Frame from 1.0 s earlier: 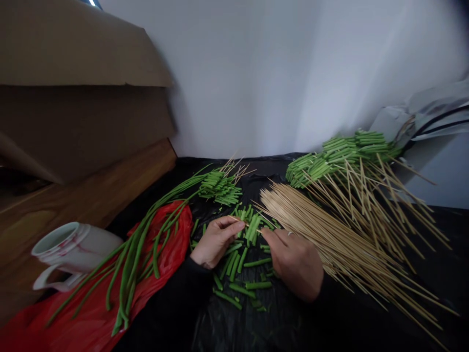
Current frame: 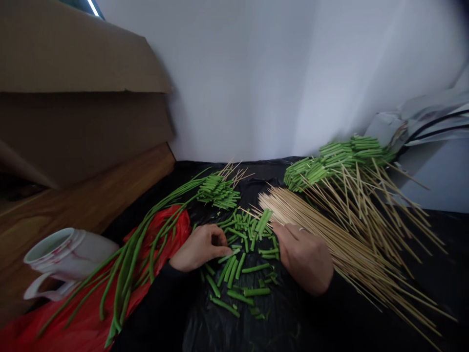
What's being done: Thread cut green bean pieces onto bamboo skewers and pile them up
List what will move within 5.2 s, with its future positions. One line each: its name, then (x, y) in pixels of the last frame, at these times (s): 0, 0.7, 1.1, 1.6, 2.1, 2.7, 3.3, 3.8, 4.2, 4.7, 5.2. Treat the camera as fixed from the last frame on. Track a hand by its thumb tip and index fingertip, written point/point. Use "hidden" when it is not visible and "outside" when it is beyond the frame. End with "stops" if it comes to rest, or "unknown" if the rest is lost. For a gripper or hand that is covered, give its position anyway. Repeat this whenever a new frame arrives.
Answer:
bamboo skewer with green bean pieces: (265, 221) (263, 224) (256, 230) (255, 232) (255, 235) (255, 233) (252, 239) (253, 236) (253, 236) (264, 220) (261, 223)
cut green bean piece: (261, 219) (258, 222) (252, 228) (252, 230) (251, 232) (252, 232) hidden hidden hidden hidden hidden
cut green bean piece: (229, 255) (230, 220) (227, 218) (227, 219) (227, 220) (228, 221) (241, 231) (245, 230) (245, 230) (256, 217) (253, 219)
left hand: (233, 251)/(227, 249) (233, 223)/(231, 219) (228, 219)/(229, 216) (229, 221)/(227, 217) (228, 224)/(226, 220) (231, 222)/(230, 221) (241, 232)/(238, 232) (246, 233)/(244, 232) (247, 235)/(244, 235) (246, 260)/(236, 254) (240, 250)/(239, 246)
right hand: (281, 234)/(273, 227) (280, 235)/(271, 226) (274, 244)/(264, 234) (273, 245)/(263, 234) (272, 246)/(262, 236) (273, 244)/(262, 237) (269, 249)/(259, 239) (270, 247)/(259, 239) (270, 247)/(259, 238) (280, 235)/(271, 226) (279, 236)/(269, 227)

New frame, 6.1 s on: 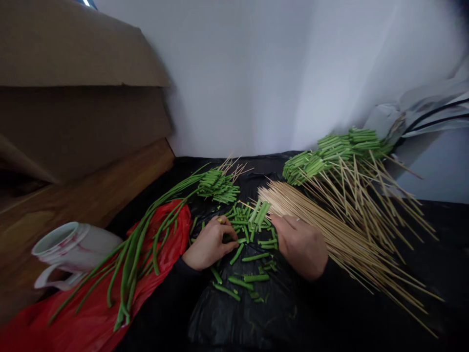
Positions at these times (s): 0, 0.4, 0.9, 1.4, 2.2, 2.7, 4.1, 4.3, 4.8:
bamboo skewer with green bean pieces: (262, 214) (260, 217) (255, 223) (254, 224) (253, 227) (253, 228) (259, 218) (258, 219) (254, 226)
cut green bean piece: (255, 210) (252, 214) (247, 220) (247, 222) (245, 223) (245, 224) hidden hidden hidden
cut green bean piece: (239, 242) (230, 210) (226, 211) (228, 213) (229, 214) (229, 216) (247, 213) (246, 214) (242, 220)
cut green bean piece: hidden hidden hidden hidden hidden (232, 242) (236, 242) (235, 227) (224, 214)
left hand: (240, 244)/(237, 242) (231, 216)/(229, 211) (228, 214)/(229, 209) (228, 214)/(230, 210) (230, 216)/(230, 213) (231, 218)/(230, 216) (238, 246)/(235, 242) (236, 229)/(236, 228) (226, 213)/(229, 211)
right hand: (279, 225)/(270, 217) (277, 229)/(267, 221) (271, 235)/(262, 227) (272, 235)/(262, 227) (271, 237)/(260, 229) (271, 238)/(260, 231) (275, 229)/(267, 222) (275, 230)/(266, 224) (271, 236)/(260, 228)

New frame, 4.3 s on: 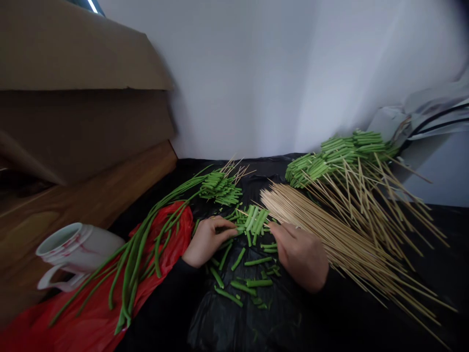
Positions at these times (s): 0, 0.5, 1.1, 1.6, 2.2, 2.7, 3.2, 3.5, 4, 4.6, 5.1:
bamboo skewer with green bean pieces: (260, 222) (256, 229) stops
cut green bean piece: (248, 217) (245, 223) (244, 224) (244, 224) (244, 225) (245, 224) (244, 226) (243, 226) (244, 226) hidden hidden
cut green bean piece: (237, 230) (226, 217) (228, 218) (225, 216) (229, 218) (229, 218) (228, 221) (227, 222) (232, 222) (235, 220) (236, 219)
left hand: (238, 232)/(238, 231) (228, 215)/(231, 214) (230, 217)/(233, 215) (228, 215)/(228, 213) (231, 218)/(232, 215) (231, 220)/(230, 215) (231, 222)/(230, 217) (231, 219)/(230, 219) (234, 220)/(234, 222) stops
right hand: (278, 233)/(269, 227) (274, 240)/(263, 231) (274, 241)/(262, 233) stops

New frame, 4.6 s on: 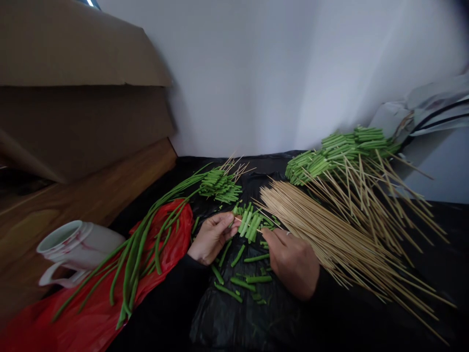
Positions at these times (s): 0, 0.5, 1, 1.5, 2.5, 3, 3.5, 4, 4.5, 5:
left hand: (235, 217)/(235, 218) (236, 218)/(236, 219) (240, 220)/(236, 224) (222, 206)/(230, 211) (230, 216)/(228, 214) (226, 213)/(227, 212) (227, 214)/(229, 213) (231, 217)/(230, 213) (233, 217)/(233, 216) (234, 218)/(234, 221)

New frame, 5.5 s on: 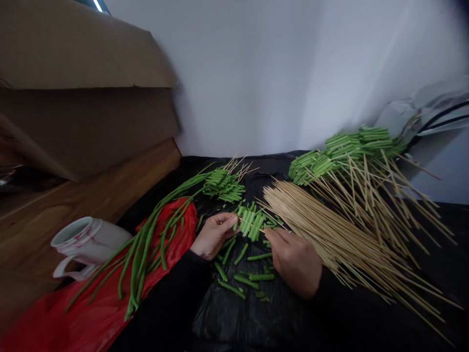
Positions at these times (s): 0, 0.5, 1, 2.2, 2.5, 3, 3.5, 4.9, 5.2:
bamboo skewer with green bean pieces: (256, 228) (256, 227) (262, 219) (257, 226) (257, 226) (257, 229) (256, 228) (263, 217) (262, 219)
cut green bean piece: (238, 218) (240, 218) (245, 210) (239, 218) (239, 218) (240, 220) (239, 219) hidden hidden
cut green bean piece: hidden hidden (230, 242) (231, 215) (231, 215) (233, 217) (231, 216) (245, 206) (243, 208)
left hand: (240, 220)/(238, 220) (240, 217)/(238, 218) (229, 248)/(228, 244) (231, 215)/(232, 210) (231, 216)/(231, 210) (234, 219)/(234, 214) (233, 218)/(233, 216) (224, 215)/(223, 214) (227, 224)/(220, 228)
right hand: (275, 239)/(264, 232) (275, 237)/(264, 229) (280, 230)/(270, 225) (274, 235)/(264, 229) (275, 236)/(265, 230) (273, 238)/(264, 232) (274, 239)/(263, 231) (283, 228)/(273, 222) (281, 229)/(272, 222)

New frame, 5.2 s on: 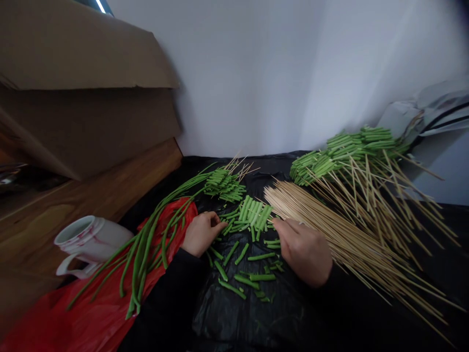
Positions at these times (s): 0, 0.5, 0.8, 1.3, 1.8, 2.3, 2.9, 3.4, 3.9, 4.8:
bamboo skewer with green bean pieces: (263, 219) (262, 218) (262, 219) (262, 219) (260, 222) (258, 224) stops
left hand: (227, 223)/(221, 228) (235, 221)/(235, 214) (233, 219)/(234, 219) (234, 222)/(235, 220) (233, 210)/(232, 207) (234, 213)/(236, 209) (235, 214)/(233, 210) (237, 217)/(236, 213) (237, 217)/(234, 215) (239, 222)/(237, 220)
right hand: (282, 229)/(273, 222) (281, 228)/(272, 223) (281, 228)/(272, 223) (282, 228)/(272, 223) (279, 231)/(269, 226) (278, 234)/(267, 229) (278, 236)/(266, 230) (276, 238)/(266, 233) (276, 238)/(265, 232) (274, 234)/(268, 225)

